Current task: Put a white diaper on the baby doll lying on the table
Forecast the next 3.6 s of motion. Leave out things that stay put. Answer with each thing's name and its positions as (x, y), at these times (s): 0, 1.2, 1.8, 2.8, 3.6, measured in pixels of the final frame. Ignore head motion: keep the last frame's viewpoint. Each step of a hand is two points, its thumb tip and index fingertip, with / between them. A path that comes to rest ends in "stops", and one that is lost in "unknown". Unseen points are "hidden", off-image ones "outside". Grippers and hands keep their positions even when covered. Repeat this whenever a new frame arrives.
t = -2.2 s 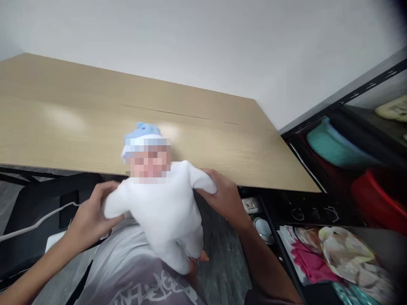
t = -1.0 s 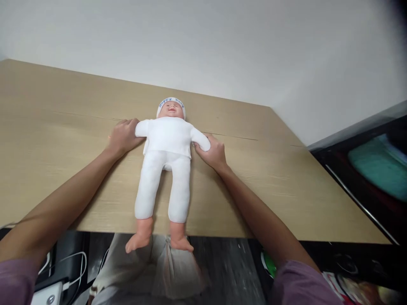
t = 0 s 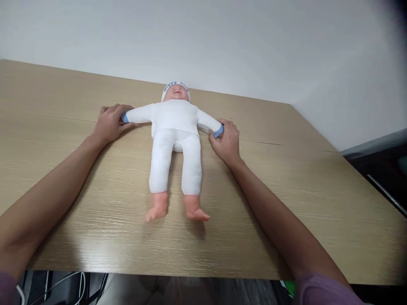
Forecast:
white diaper with orange print: outside outside outside outside (173, 261)
right hand: (210, 131)/(215, 122) (226, 275)/(231, 276) outside/(188, 282) outside/(193, 294) (152, 261)/(155, 223)

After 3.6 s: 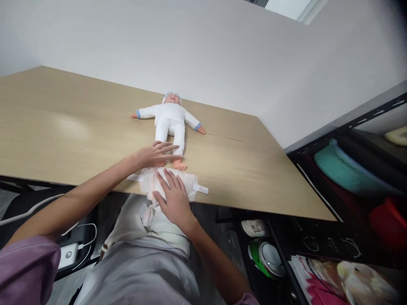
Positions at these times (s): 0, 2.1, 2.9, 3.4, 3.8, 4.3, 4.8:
baby doll in white outfit: (170, 119) (171, 108) (169, 119) (169, 118) (170, 123) stops
white diaper with orange print: (167, 195) (167, 149) (167, 145) (167, 145) (169, 137) (171, 125) (169, 135)
left hand: (161, 159)/(179, 158) (184, 130)/(187, 121) (143, 151)/(156, 150) (154, 162)/(157, 152) (159, 132)/(156, 137) (169, 107)/(161, 112) (162, 114)/(156, 123)
right hand: (154, 191)/(157, 173) (174, 134)/(175, 131) (188, 157)/(178, 154) (176, 166)/(176, 150) (184, 140)/(181, 146) (181, 111)/(179, 118) (184, 127)/(184, 132)

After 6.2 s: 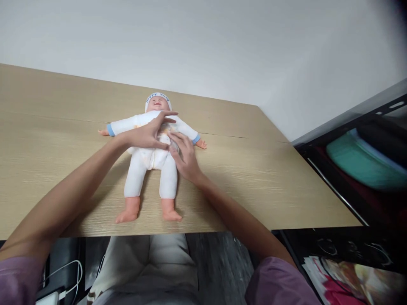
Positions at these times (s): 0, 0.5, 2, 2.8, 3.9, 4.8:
right hand: (171, 146)/(167, 134) (172, 149)/(166, 133) (139, 131)/(134, 115) (149, 130)/(138, 120) (160, 169)/(165, 172) (163, 166)/(172, 160)

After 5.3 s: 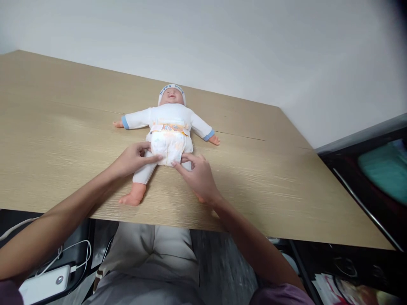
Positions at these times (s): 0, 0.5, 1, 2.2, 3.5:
baby doll in white outfit: (170, 125) (170, 125) (170, 125) (170, 126) outside
white diaper with orange print: (169, 145) (169, 144) (169, 143) (170, 145) outside
left hand: (165, 157)/(159, 155) (161, 148)/(162, 148) (161, 147)/(161, 148) (149, 125)/(144, 114) outside
right hand: (172, 162)/(178, 165) (176, 156)/(186, 164) (178, 158)/(182, 160) (195, 132)/(200, 123) (168, 257)/(163, 237)

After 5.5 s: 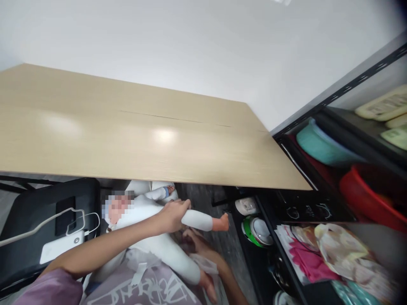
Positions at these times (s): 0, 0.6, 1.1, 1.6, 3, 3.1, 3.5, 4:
baby doll in white outfit: (148, 229) (137, 229) (139, 237) (142, 235) (169, 187) (168, 182) (164, 157) (163, 134)
white diaper with orange print: (194, 261) (178, 222) (167, 196) stops
left hand: (183, 227)/(188, 212) (175, 222)/(180, 212) (171, 244)/(180, 230) (174, 267)/(182, 241) (134, 175)/(127, 161) (134, 168)/(125, 158) (138, 146)/(128, 145) (140, 127)/(130, 127)

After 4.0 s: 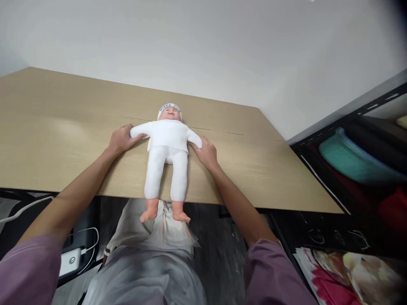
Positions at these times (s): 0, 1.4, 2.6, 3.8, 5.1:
baby doll in white outfit: (169, 143) (168, 127) stops
white diaper with orange print: (172, 229) (172, 229) (172, 229) (172, 229) (170, 252)
left hand: (144, 135)/(134, 134) (144, 124)/(135, 112) (137, 121)/(134, 114) (159, 252)/(149, 255) (158, 274)/(152, 269)
right hand: (190, 142)/(196, 141) (192, 130)/(196, 124) (194, 129)/(197, 126) (187, 236)/(193, 234) (183, 271)/(183, 258)

